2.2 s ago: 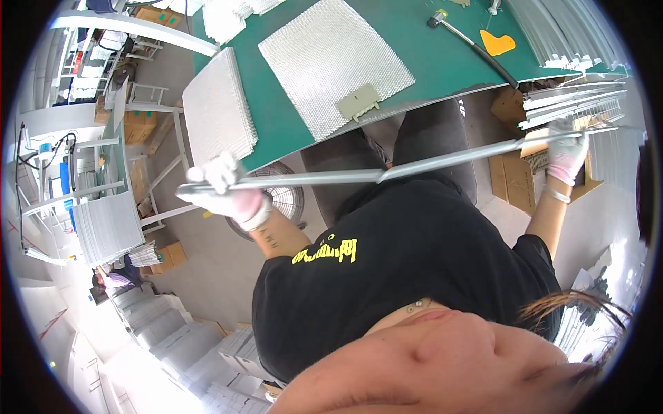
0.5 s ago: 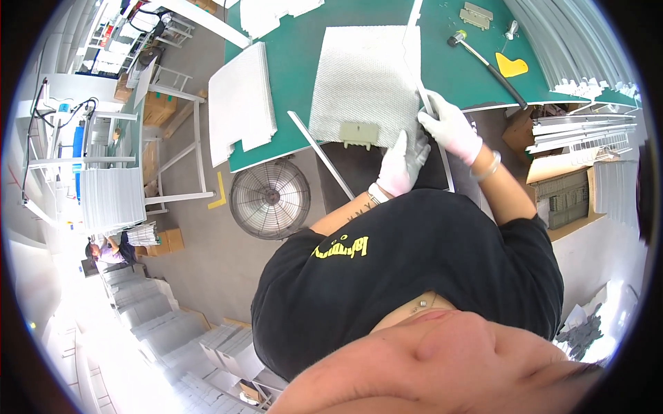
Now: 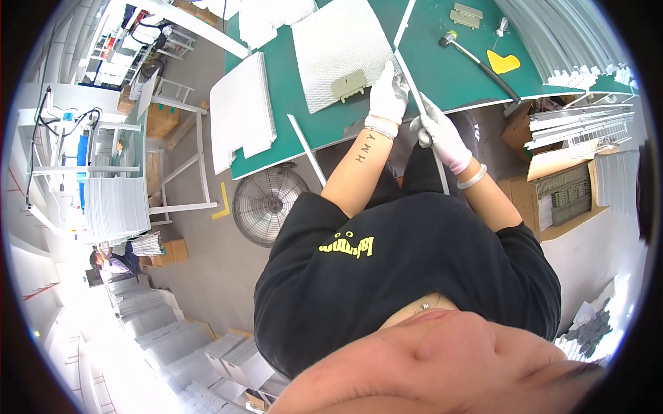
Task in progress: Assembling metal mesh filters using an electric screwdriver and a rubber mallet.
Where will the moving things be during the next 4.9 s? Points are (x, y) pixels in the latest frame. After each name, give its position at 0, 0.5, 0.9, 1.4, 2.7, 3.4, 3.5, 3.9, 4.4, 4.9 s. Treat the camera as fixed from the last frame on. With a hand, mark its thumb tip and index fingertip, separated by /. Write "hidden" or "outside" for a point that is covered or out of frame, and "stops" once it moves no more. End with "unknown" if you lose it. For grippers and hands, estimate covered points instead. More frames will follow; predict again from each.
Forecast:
bendable aluminum frame strip: (433, 143) (438, 142) (441, 137) (442, 130) (352, 105) (346, 99) stops
layered mesh panel with gray latch: (342, 52) (337, 52) (334, 60) (340, 58) outside (309, 37) (308, 40) (308, 38) (305, 34) (319, 43)
left hand: (385, 63)/(390, 61) (385, 59)/(392, 57) (386, 102)/(386, 87) (309, 112)/(304, 99) (266, 70)/(259, 78) (271, 93)/(264, 98) (269, 98)/(265, 98) (243, 75)/(237, 71) (237, 68)/(234, 70) (259, 81)/(254, 81)
right hand: (421, 116)/(417, 95) (422, 116)/(419, 96) (386, 64)/(390, 68) (404, 65)/(406, 68) (381, 7)/(381, 6) (393, 12)/(408, 19) (388, 11)/(395, 13) outside outside/(399, 5) (395, 14)/(393, 11)

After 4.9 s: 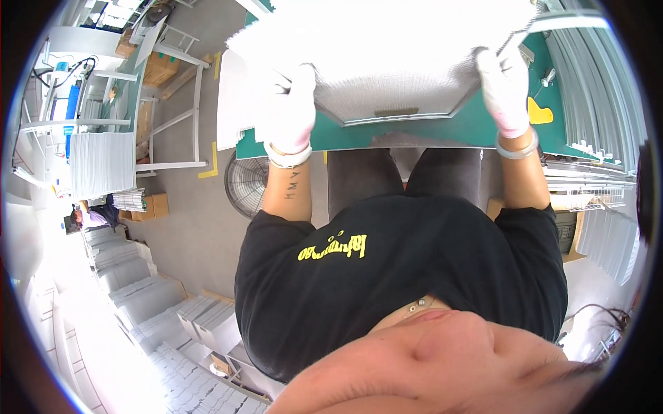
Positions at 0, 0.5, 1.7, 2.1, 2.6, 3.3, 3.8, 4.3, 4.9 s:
bendable aluminum frame strip: (398, 119) (398, 119) (400, 100) (402, 106) (396, 114) (380, 122) (380, 127) (402, 119) (373, 21)
layered mesh panel with gray latch: (392, 54) (392, 71) (403, 74) (398, 67) (391, 77) (367, 69) (367, 73) (392, 58) (374, 38)
rubber mallet: (523, 117) (523, 117) (523, 117) (523, 117) (523, 117) (523, 117) (523, 117) (523, 117) (548, 113)
left hand: (301, 68)/(294, 66) (271, 66)/(271, 53) (283, 89)/(276, 80) (284, 78)/(278, 72) (301, 73)/(276, 47) (298, 56)/(263, 36) (283, 56)/(256, 39) (270, 42)/(258, 22) (485, 77)/(521, 67)
right hand: (476, 50)/(472, 43) (492, 31)/(487, 23) (505, 53)/(508, 30) (497, 41)/(488, 4) (456, 46)/(420, 16) (427, 28)/(377, 10) (428, 38)/(377, 18) (523, 106)/(530, 87) (547, 141)/(549, 120)

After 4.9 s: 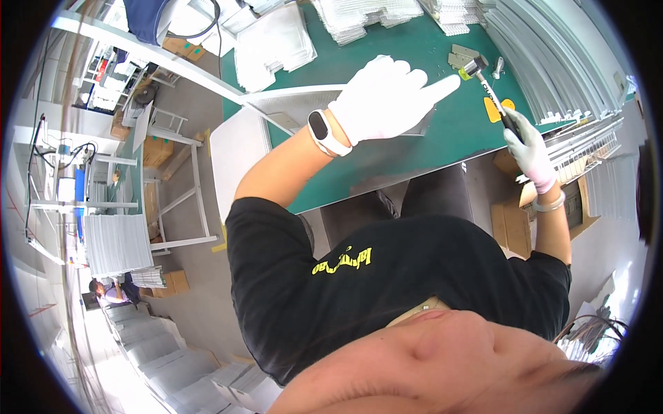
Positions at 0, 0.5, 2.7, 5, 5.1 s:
bendable aluminum frame strip: (311, 93) (321, 84) (300, 129) (417, 188) (418, 188)
layered mesh panel with gray latch: (316, 108) (325, 111) (314, 109) (417, 207) (417, 207)
rubber mallet: (497, 103) (537, 71) (463, 114) stops
electric screwdriver with screw feeder: hidden hidden (317, 39) (362, 105) (366, 104)
left hand: (420, 103)/(448, 78) (436, 98)/(416, 74) (433, 82)/(430, 78) (406, 187)/(393, 179) (407, 186)/(395, 179)
right hand: (507, 129)/(503, 108) (553, 117)/(545, 72) outside outside/(403, 14) (445, 33)/(405, 31)

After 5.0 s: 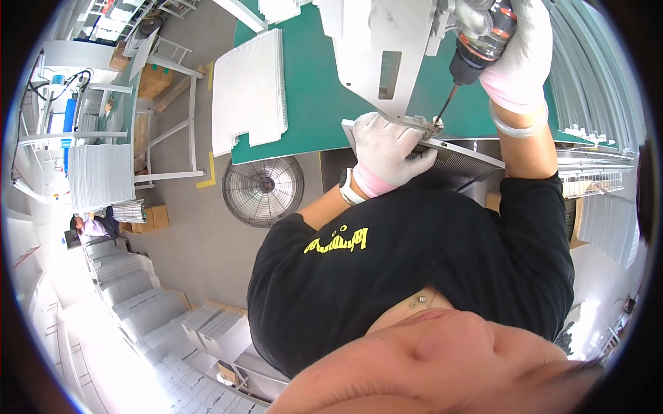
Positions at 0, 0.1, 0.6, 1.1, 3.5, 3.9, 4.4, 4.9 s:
bendable aluminum frame strip: (456, 150) (457, 150) (461, 164) (472, 166) (444, 100) (444, 100) (444, 100) (415, 108)
layered mesh panel with gray latch: (445, 171) (446, 171) (449, 179) (458, 181) (425, 155) (425, 155) (425, 155) (412, 158)
electric screwdriver with screw feeder: (425, 41) (427, 43) (450, 60) (428, 69) hidden outside outside hidden
left hand: (432, 148)/(421, 136) (433, 147)/(423, 136) (439, 161)/(441, 141) (446, 166)/(446, 144) (426, 60)/(418, 6) outside (375, 21)/outside (375, 111)/(369, 100)
right hand: outside (531, 9)/outside (520, 44)/(482, 28) (520, 45)/(464, 14) unknown

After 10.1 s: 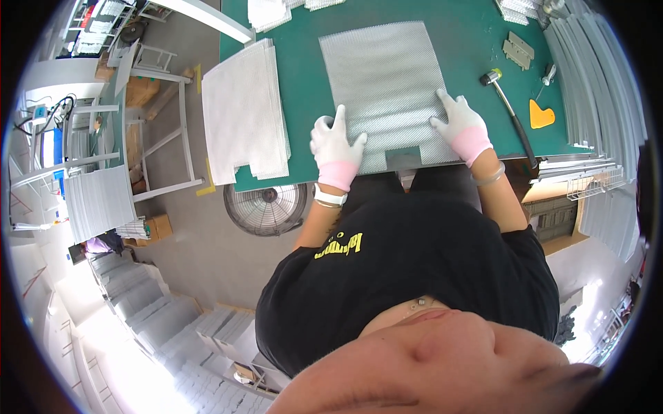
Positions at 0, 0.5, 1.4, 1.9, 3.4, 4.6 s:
notched metal mesh sheet: hidden outside outside (392, 7) (388, 92) (370, 95)
left hand: (363, 136)/(340, 108) (377, 87)/(362, 47) outside (346, 64)/(318, 41) (359, 134)/(331, 110) (362, 141)/(347, 114)
right hand: (434, 120)/(442, 91) outside outside (462, 45)/(460, 10) (440, 134)/(442, 109) outside

